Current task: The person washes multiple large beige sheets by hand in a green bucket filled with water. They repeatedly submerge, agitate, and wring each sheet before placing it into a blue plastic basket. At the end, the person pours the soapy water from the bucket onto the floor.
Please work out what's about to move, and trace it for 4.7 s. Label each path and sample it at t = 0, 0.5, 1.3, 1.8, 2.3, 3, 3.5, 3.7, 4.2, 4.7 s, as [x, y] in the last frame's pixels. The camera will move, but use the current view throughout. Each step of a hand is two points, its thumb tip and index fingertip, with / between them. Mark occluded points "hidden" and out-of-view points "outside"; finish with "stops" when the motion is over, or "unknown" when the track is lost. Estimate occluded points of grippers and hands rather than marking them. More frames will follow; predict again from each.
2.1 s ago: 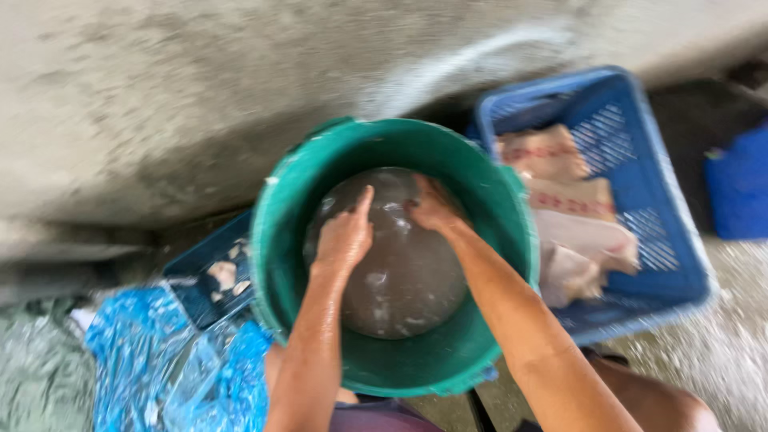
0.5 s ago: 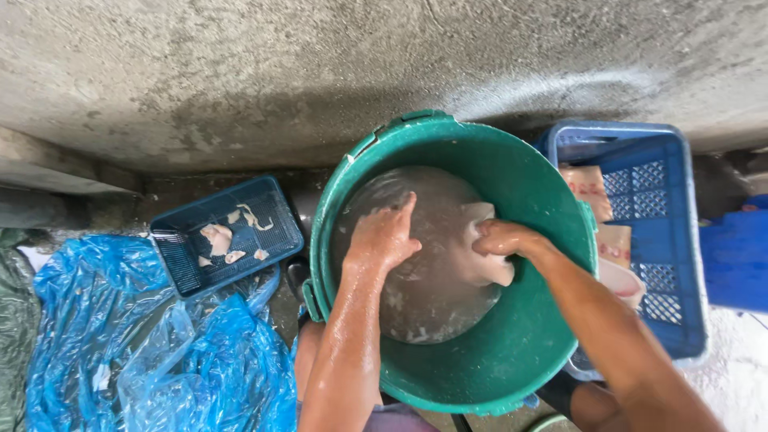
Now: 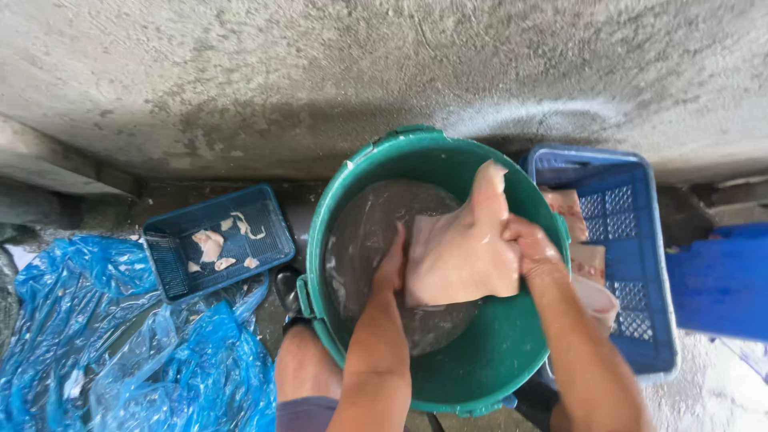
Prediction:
beige skin sheet: [462, 252] [431, 261] [417, 255] [412, 242] [420, 232] [429, 251] [435, 239] [421, 241] [438, 245] [497, 239]
left hand: [398, 231]/[420, 244] [388, 238]/[400, 242] [385, 235]/[413, 233] [365, 239]/[387, 235] [381, 215]/[386, 213] [397, 254]/[399, 259] [403, 236]/[396, 231] [410, 211]/[396, 204] [438, 214]/[440, 183] [473, 269]/[466, 261]
right hand: [500, 240]/[484, 223] [407, 273]/[398, 259] [427, 232]/[421, 222] [425, 235]/[449, 216] [415, 248]/[433, 239] [445, 256]/[466, 245] [428, 265]/[429, 255] [427, 246]/[418, 251] [483, 236]/[469, 231] [497, 280]/[516, 232]

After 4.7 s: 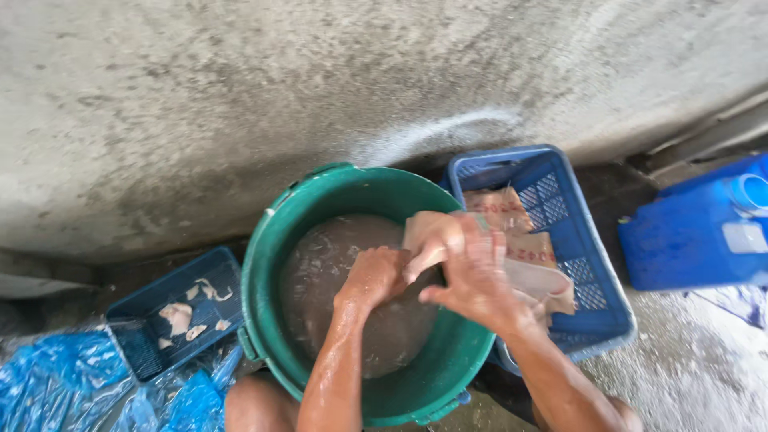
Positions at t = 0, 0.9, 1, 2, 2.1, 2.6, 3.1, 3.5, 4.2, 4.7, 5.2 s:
beige skin sheet: [434, 242] [695, 222] [682, 219] [525, 213] stops
beige ribbed skin sheet: hidden hidden hidden hidden hidden hidden hidden hidden [380, 266] [369, 302] [359, 216]
left hand: [411, 275]/[405, 269] [619, 215]/[623, 192] [621, 221]/[629, 198] [552, 229]/[556, 186] [514, 220]/[524, 177] [346, 244]/[336, 211] [348, 255]/[339, 218] [332, 253]/[336, 219] [369, 252]/[362, 247] [347, 266]/[351, 266] [352, 218]/[347, 212]
right hand: [432, 280]/[439, 233] outside outside [580, 234]/[589, 214] [545, 227]/[552, 205] [386, 220]/[384, 193] [339, 260]/[339, 229] [339, 297]/[335, 278] [398, 220]/[391, 226] [369, 288]/[375, 277] [360, 246]/[374, 223]

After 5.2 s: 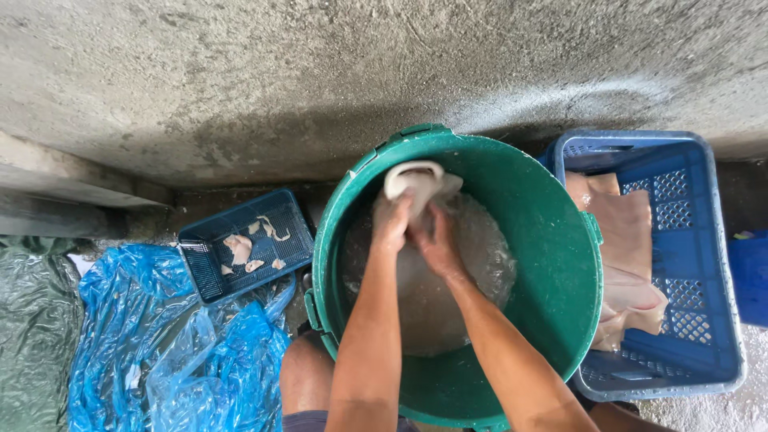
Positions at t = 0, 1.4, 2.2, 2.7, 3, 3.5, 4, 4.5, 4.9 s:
beige ribbed skin sheet: [418, 194] hidden [475, 232] [732, 299] outside [661, 326] [675, 338] [647, 298] [647, 298]
left hand: [410, 196]/[405, 187] [419, 278]/[418, 278] [474, 264]/[471, 219] [752, 276]/outside outside [721, 294]/[737, 293] [683, 334]/[721, 295] [514, 260]/[530, 213] [421, 231]/[422, 184]
right hand: [413, 228]/[432, 205] [420, 283]/[423, 270] [514, 257]/[503, 240] outside outside [696, 346]/[719, 336] [697, 350]/[731, 336] [537, 252]/[556, 218] [451, 220]/[465, 196]

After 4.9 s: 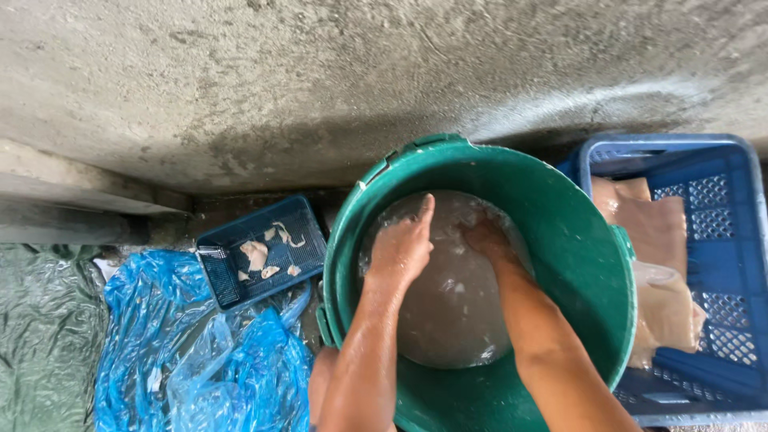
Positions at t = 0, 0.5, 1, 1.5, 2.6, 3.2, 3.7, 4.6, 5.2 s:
beige skin sheet with red stamp: hidden hidden hidden [482, 251] [440, 290] [437, 275] [441, 289] [576, 276] [767, 329]
left hand: [428, 245]/[428, 197] [446, 251]/[442, 199] [443, 244]/[440, 200] [459, 243]/[433, 227] [431, 291]/[424, 292] [427, 245]/[431, 238] [425, 304]/[422, 281] [526, 311]/[551, 253] [585, 340]/[601, 301]
right hand: [463, 229]/[478, 205] [473, 276]/[483, 262] [474, 287]/[481, 280] [509, 245]/[507, 239] [437, 273]/[449, 251] [427, 229]/[418, 221] [453, 290]/[451, 282] [650, 292]/[652, 227] outside

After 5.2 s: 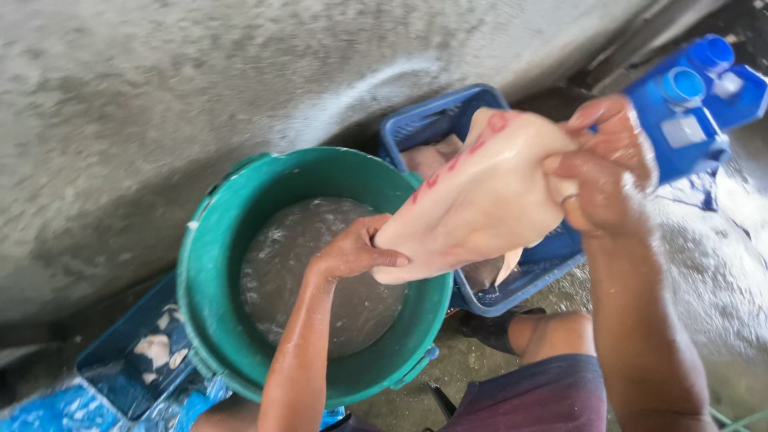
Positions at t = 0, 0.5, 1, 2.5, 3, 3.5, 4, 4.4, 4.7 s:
beige skin sheet with red stamp: [474, 198] [570, 200] [506, 229] [490, 217] stops
cream-beige skin sheet: hidden hidden hidden hidden [350, 265] [325, 282] [343, 303] [341, 270] [338, 265]
left hand: [408, 263]/[412, 232] [501, 218]/[503, 193] [474, 230]/[469, 187] [291, 259]/[269, 211] [289, 241]/[268, 224] [292, 276]/[318, 278] [316, 278]/[330, 289] [322, 268]/[325, 274] [319, 275]/[322, 286]
right hand: [565, 168]/[587, 129] [678, 199]/[709, 178] [600, 222]/[603, 206] [319, 268]/[329, 253] [330, 264]/[346, 252] [328, 313]/[311, 306] [305, 287]/[307, 280] [339, 244]/[348, 249] [324, 282]/[326, 265]

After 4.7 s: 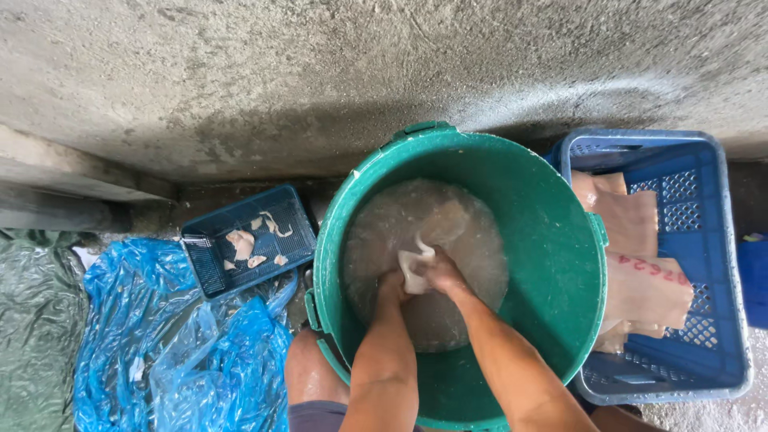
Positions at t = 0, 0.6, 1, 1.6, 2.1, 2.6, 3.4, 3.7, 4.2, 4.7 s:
cream-beige skin sheet: [426, 250] [494, 222] [578, 240] outside [690, 295] [663, 254] stops
left hand: [413, 254]/[405, 263] [500, 244]/[496, 193] [549, 268]/[548, 245] outside [705, 284]/[692, 245] [565, 226]/[593, 186] [435, 234]/[438, 176] [429, 230]/[430, 171] [433, 225]/[435, 171] [434, 233]/[402, 173]
right hand: [419, 265]/[424, 248] [535, 239]/[545, 219] [654, 229]/[710, 224] outside outside [582, 221]/[582, 210] [421, 236]/[432, 213] [394, 281]/[400, 260] [440, 247]/[453, 238] [476, 226]/[472, 213]

